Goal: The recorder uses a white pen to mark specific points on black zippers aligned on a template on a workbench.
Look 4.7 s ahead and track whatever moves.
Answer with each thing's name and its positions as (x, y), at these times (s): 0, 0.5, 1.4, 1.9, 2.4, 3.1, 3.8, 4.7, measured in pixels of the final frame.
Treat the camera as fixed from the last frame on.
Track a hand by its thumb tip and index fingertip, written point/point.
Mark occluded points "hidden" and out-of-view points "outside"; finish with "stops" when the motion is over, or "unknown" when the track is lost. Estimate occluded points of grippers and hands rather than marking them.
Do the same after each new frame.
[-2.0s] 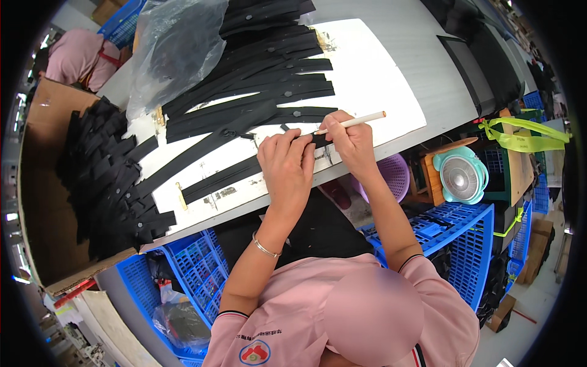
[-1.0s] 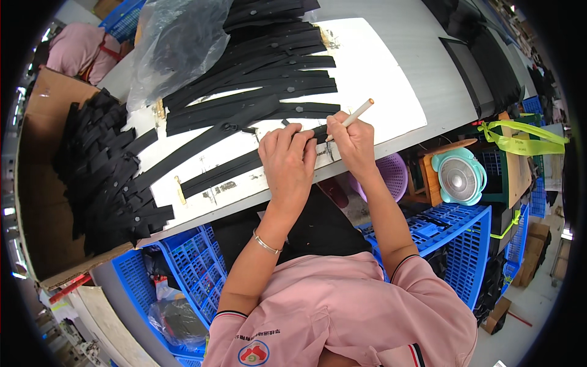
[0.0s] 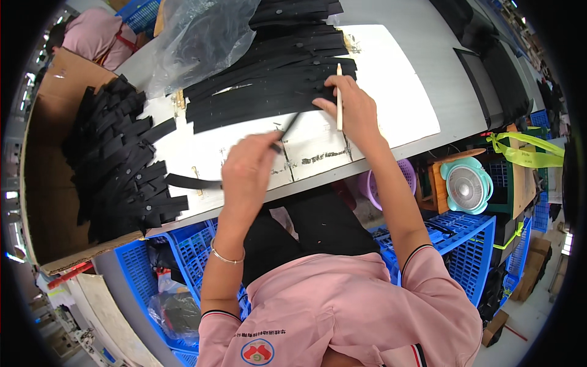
white marking pen: (339, 97) (353, 167) (349, 154) (260, 152) (261, 154) (322, 134) (318, 138) (377, 122)
black zipper: (246, 174) (266, 169) (276, 154) (280, 155) (277, 154) (282, 154) (281, 154) (276, 157)
left hand: (268, 150)/(274, 134) (311, 150)/(305, 130) (249, 191)/(227, 171) (254, 191)/(229, 172) (253, 190)/(229, 171) (250, 192)/(227, 173) (290, 183)/(275, 160) (317, 162)/(312, 144)
right hand: (317, 102)/(329, 85) (339, 159)/(341, 142) (322, 142)/(314, 138) (236, 155)/(238, 158) (237, 161)/(241, 166) (298, 130)/(294, 140) (294, 138)/(294, 148) (356, 114)/(348, 124)

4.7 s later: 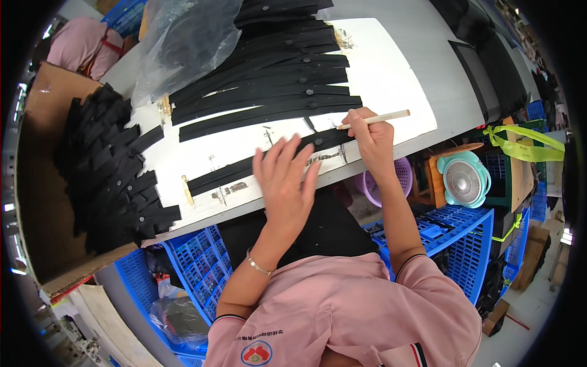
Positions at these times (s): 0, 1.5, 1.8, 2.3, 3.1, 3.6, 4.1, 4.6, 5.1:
white marking pen: (373, 120) (343, 126) (337, 106) (329, 165) (371, 166) (381, 154) (253, 154) (248, 155) (249, 158)
black zipper: (269, 161) (273, 145) (261, 110) (267, 118) stops
black zipper: (136, 223) (136, 223) (135, 223) (202, 171) (260, 161) (254, 165) (243, 171) (237, 175) (246, 170)
left hand: (311, 165)/(305, 146) (177, 221)/(174, 203) (178, 203)/(178, 193) (293, 160)/(281, 134) (275, 190)/(256, 165) (248, 198)/(218, 179) (252, 196)/(221, 177) stops
right hand: (351, 113)/(342, 123) (318, 135)/(331, 109) (312, 111)/(328, 88) (311, 155)/(306, 141) (354, 157)/(361, 135) (366, 141)/(368, 129) (226, 159)/(226, 162) (225, 161)/(226, 161) (226, 167)/(229, 175)

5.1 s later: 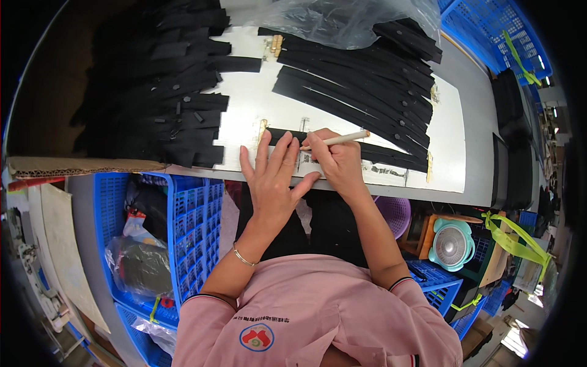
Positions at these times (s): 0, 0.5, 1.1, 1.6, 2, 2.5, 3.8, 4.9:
white marking pen: (336, 140) (395, 148) (389, 148) (398, 147) (406, 154) (400, 176) (423, 165) (431, 174)
black zipper: (350, 150) (349, 148) (355, 152) (355, 151) (338, 152) (339, 148) (370, 153) (374, 140)
row of black zippers: (363, 78) (363, 78) (363, 78) (363, 78) (363, 78) (363, 78) (363, 78) (376, 84)
left hand: (312, 175)/(294, 145) (309, 175)/(292, 145) (349, 162)/(348, 148) (347, 160)/(349, 153) (354, 152)/(350, 151) (352, 150)/(348, 148) (391, 163)/(393, 157) (390, 154)/(403, 119)
right hand: (311, 136)/(305, 144) (381, 135)/(369, 141) (373, 136)/(365, 144) (369, 144)/(364, 152) (400, 141)/(399, 125) (397, 160)/(399, 149) (412, 155)/(405, 153) (415, 163)/(406, 168)

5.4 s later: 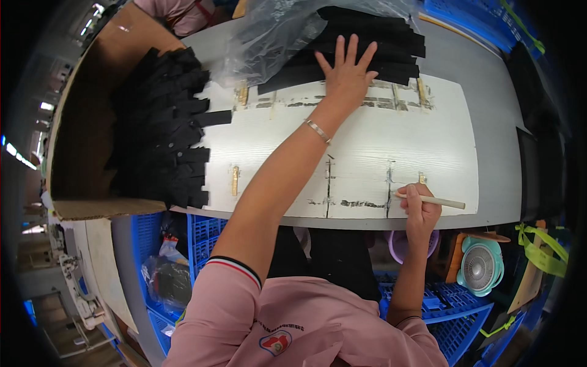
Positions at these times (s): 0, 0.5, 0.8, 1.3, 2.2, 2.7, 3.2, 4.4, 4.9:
white marking pen: (430, 200) (433, 192) (430, 187) (432, 189) (433, 188) (436, 189) (435, 187) (409, 224) (351, 194)
black zipper: hidden hidden hidden hidden (160, 186) (160, 184) (186, 195) (324, 186) (325, 184)
heap of black zippers: (159, 128) (159, 128) (154, 133) (172, 136) (172, 132) stops
left hand: (376, 77)/(376, 48) (288, 136)/(279, 112) (176, 139)/(162, 141) (226, 132)/(196, 132) (221, 154)/(213, 136) (202, 234)/(200, 211) (204, 212)/(203, 198) (287, 208)/(269, 179) (287, 208)/(269, 180)
right hand: (410, 188)/(399, 193) (416, 180)/(404, 186) (415, 176)/(404, 182) (416, 177)/(405, 182) (418, 176)/(407, 180) (421, 176)/(410, 179) (420, 174)/(410, 175) (402, 208)/(411, 188) (327, 184)/(320, 176)

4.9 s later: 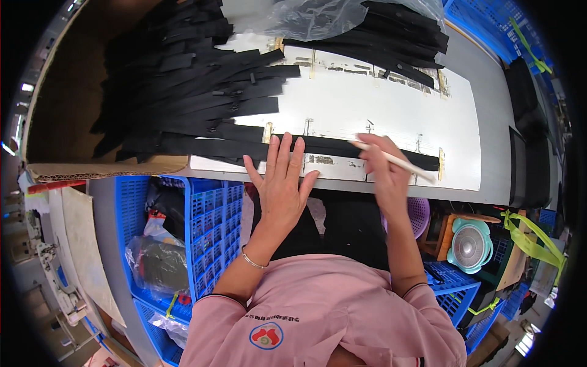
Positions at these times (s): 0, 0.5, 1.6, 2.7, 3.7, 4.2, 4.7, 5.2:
white marking pen: (393, 160) (348, 142) (409, 152) (397, 153) (448, 162) (461, 176) (436, 162) (436, 164)
left hand: (314, 174)/(299, 142) (320, 175)/(303, 141) (316, 174)/(299, 142) (351, 165)/(355, 150) (401, 166)/(404, 157) stops
right hand: (370, 147)/(360, 140) (320, 137)/(316, 134) (385, 139)/(373, 145) (378, 145)/(371, 153) (437, 150)/(424, 153) (451, 162)/(439, 161) (423, 150)/(414, 153) (421, 155)/(413, 162)

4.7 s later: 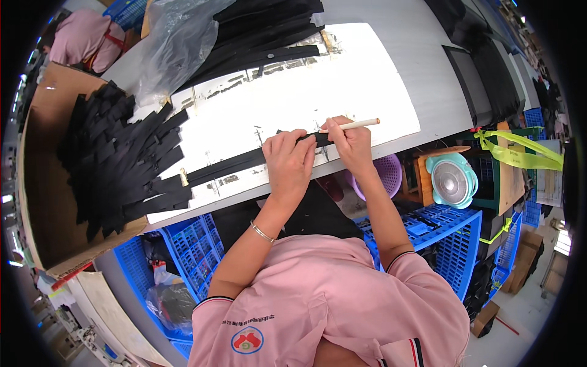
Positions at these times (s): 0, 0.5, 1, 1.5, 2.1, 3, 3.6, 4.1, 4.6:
white marking pen: (349, 126) (350, 128) (372, 124) (370, 120) (371, 121) (360, 161) (360, 151) (350, 127) (353, 127)
black zipper: (266, 154) (267, 154) (270, 144) (262, 113) stops
black zipper: (146, 192) (146, 192) (146, 192) (146, 192) (182, 188) (264, 156) stops
left hand: (312, 147)/(312, 139) (313, 145)/(312, 140) (311, 156)/(301, 133) (223, 186)/(220, 164) (254, 146)/(254, 140) (267, 184)/(253, 159) (292, 177)/(282, 150) (278, 177)/(265, 152) (275, 178)/(261, 152)
right hand: (328, 122)/(324, 128) (328, 127)/(326, 137) (355, 118)/(345, 127) (353, 113)/(344, 122) (352, 110)/(341, 110) (352, 145)/(352, 125) (344, 129)/(339, 121) (329, 122)/(326, 126) (330, 126)/(328, 134)

